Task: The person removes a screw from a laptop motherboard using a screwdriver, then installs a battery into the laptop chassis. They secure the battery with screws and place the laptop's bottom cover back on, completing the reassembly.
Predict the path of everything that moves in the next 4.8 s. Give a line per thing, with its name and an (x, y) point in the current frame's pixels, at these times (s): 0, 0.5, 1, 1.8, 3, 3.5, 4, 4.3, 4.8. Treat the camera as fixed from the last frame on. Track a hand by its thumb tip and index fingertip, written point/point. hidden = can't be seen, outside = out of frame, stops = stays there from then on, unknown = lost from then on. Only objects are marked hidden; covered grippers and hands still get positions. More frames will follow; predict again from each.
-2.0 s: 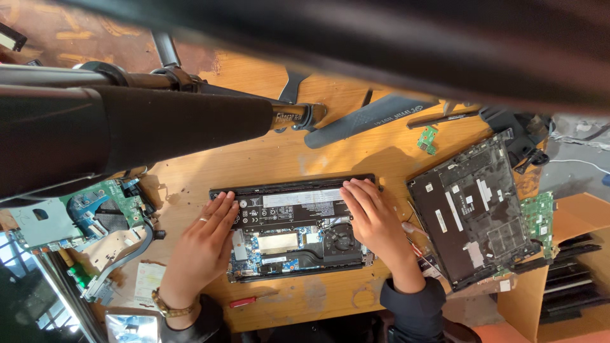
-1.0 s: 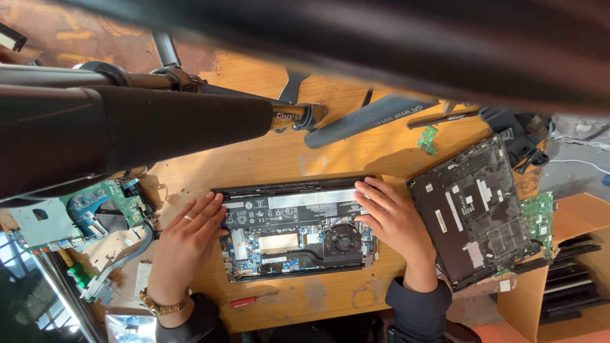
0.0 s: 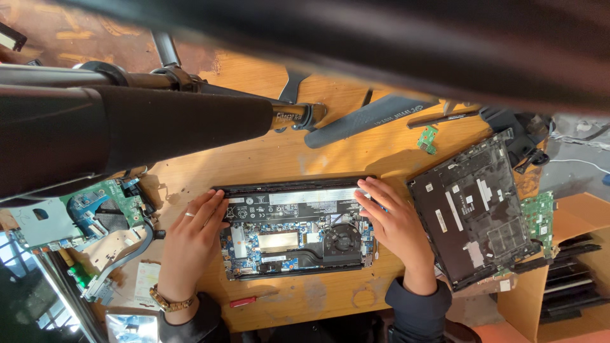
red-handled screwdriver: (248, 300) (248, 300) (248, 300) (255, 301) (395, 205) (379, 200) (384, 210) stops
left hand: (223, 221)/(224, 199) (218, 221)/(222, 195) (223, 220)/(224, 196) (263, 249)/(258, 225) (365, 198)/(373, 190) (378, 213)/(377, 192) (385, 217)/(381, 197) (389, 222)/(387, 206) (386, 215)/(389, 201)
right hand: (363, 211)/(355, 192) (360, 209)/(360, 185) (368, 204)/(355, 184) (270, 302)/(270, 291) (381, 200)/(382, 194) (373, 200)/(375, 189) (370, 199)/(378, 191) stops

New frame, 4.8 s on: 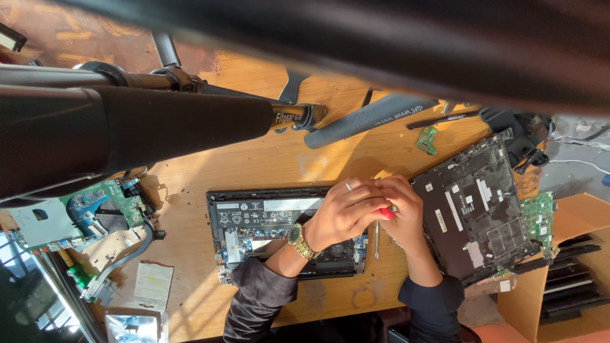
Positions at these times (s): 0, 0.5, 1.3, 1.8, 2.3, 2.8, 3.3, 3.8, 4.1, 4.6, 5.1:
open black laptop chassis: (289, 234) (288, 232) (290, 220) stops
red-handled screwdriver: (385, 212) (382, 197) (380, 172) (372, 172) (370, 171) (377, 181) (366, 182) (373, 184) (375, 178) (377, 181) (379, 217)
left hand: (385, 216)/(387, 202) (380, 197)/(383, 185) (373, 176)/(378, 165) (369, 172)/(373, 166) (368, 172)/(371, 166) (364, 173)/(372, 166) (359, 174)/(367, 166) (360, 179)/(368, 167) (359, 175)/(367, 166) (363, 178)/(370, 170) (363, 249)/(351, 249)
right hand: (366, 202)/(375, 193) (373, 189)/(375, 187) (386, 192)/(395, 173) (383, 179)/(383, 171) (390, 180)/(379, 168) (370, 182)/(377, 166) (369, 182)/(372, 170) (366, 182)/(371, 171) (364, 182)/(366, 168) (367, 183)/(374, 169) (386, 234)/(386, 222)

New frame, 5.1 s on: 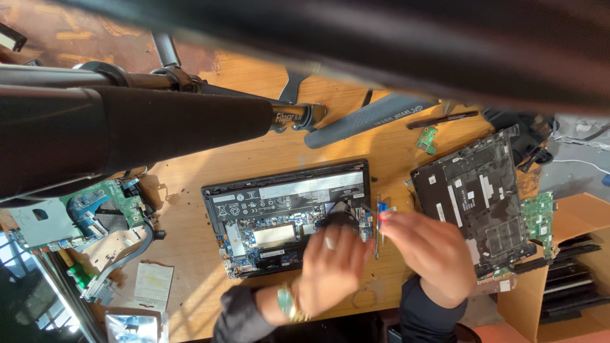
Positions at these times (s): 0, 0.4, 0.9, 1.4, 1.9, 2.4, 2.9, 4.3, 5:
red-handled screwdriver: (380, 216) (353, 214) (355, 215) (356, 217) (357, 217) (356, 217) (355, 216) (357, 222) (355, 221)
left hand: (363, 249)/(352, 249) (344, 293)/(342, 284) (344, 285)/(342, 281) (343, 285)/(342, 281) (343, 284)/(341, 281) (342, 285)/(341, 281) (347, 224)/(341, 216) (337, 215)/(350, 209) (344, 216)/(351, 207)
right hand: (387, 234)/(387, 222) (368, 236)/(358, 218) (375, 242)/(363, 222) (378, 244)/(364, 224) (378, 244)/(364, 224) (373, 242)/(361, 222) (347, 222)/(362, 211) (350, 226)/(351, 212) (352, 230)/(351, 213)

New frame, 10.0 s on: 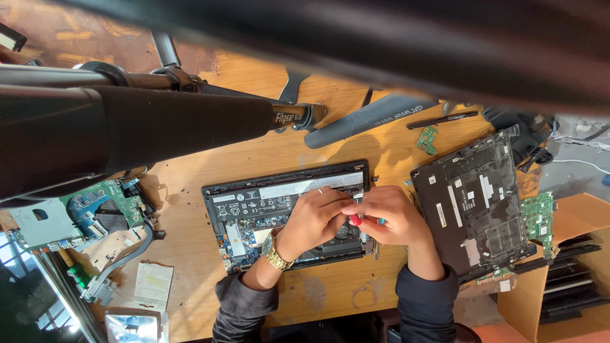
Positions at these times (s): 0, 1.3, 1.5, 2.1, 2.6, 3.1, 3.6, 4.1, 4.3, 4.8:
red-handled screwdriver: (355, 220) (323, 231) (323, 232) (324, 236) (324, 233) (324, 231) (323, 230) (326, 230) (320, 227) (326, 229)
left hand: (347, 215)/(350, 206) (316, 226)/(318, 216) (317, 228)/(318, 218) (317, 227)/(319, 219) (318, 228)/(317, 218) (317, 224)/(317, 217) (314, 225)/(319, 217) (319, 231)/(319, 217) (315, 223)/(319, 214) (316, 224)/(320, 215)
right hand: (351, 221)/(347, 209) (321, 231)/(321, 219) (314, 242)/(322, 220) (316, 239)/(315, 225) (317, 240)/(318, 223) (321, 240)/(317, 224) (320, 235)/(313, 221) (312, 238)/(311, 215) stops

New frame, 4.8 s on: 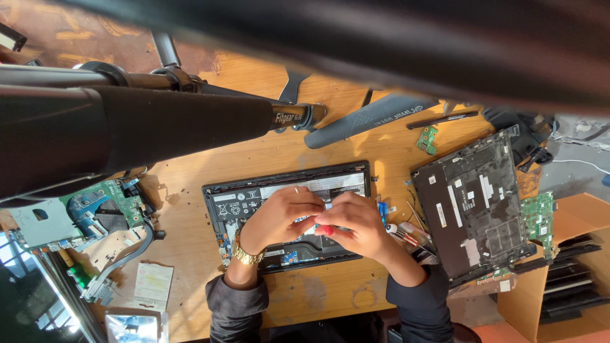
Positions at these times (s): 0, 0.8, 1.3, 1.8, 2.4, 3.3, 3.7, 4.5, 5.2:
red-handled screwdriver: (326, 230) (325, 230) (323, 229) (316, 259) (289, 234) (300, 247) (290, 251) stops
left hand: (317, 224)/(321, 215) (319, 226)/(320, 216) (320, 225)/(320, 215) (310, 241)/(311, 234) (285, 229)/(290, 223) (289, 233)/(291, 220) (286, 231)/(290, 220) (291, 235)/(291, 223) (278, 227)/(290, 220)
right hand: (315, 234)/(315, 215) (318, 234)/(319, 217) (321, 234)/(319, 217) (311, 254)/(308, 246) (292, 248)/(286, 239) (285, 250)/(283, 239) (291, 250)/(284, 241) (291, 247)/(279, 243) (283, 255)/(279, 236)

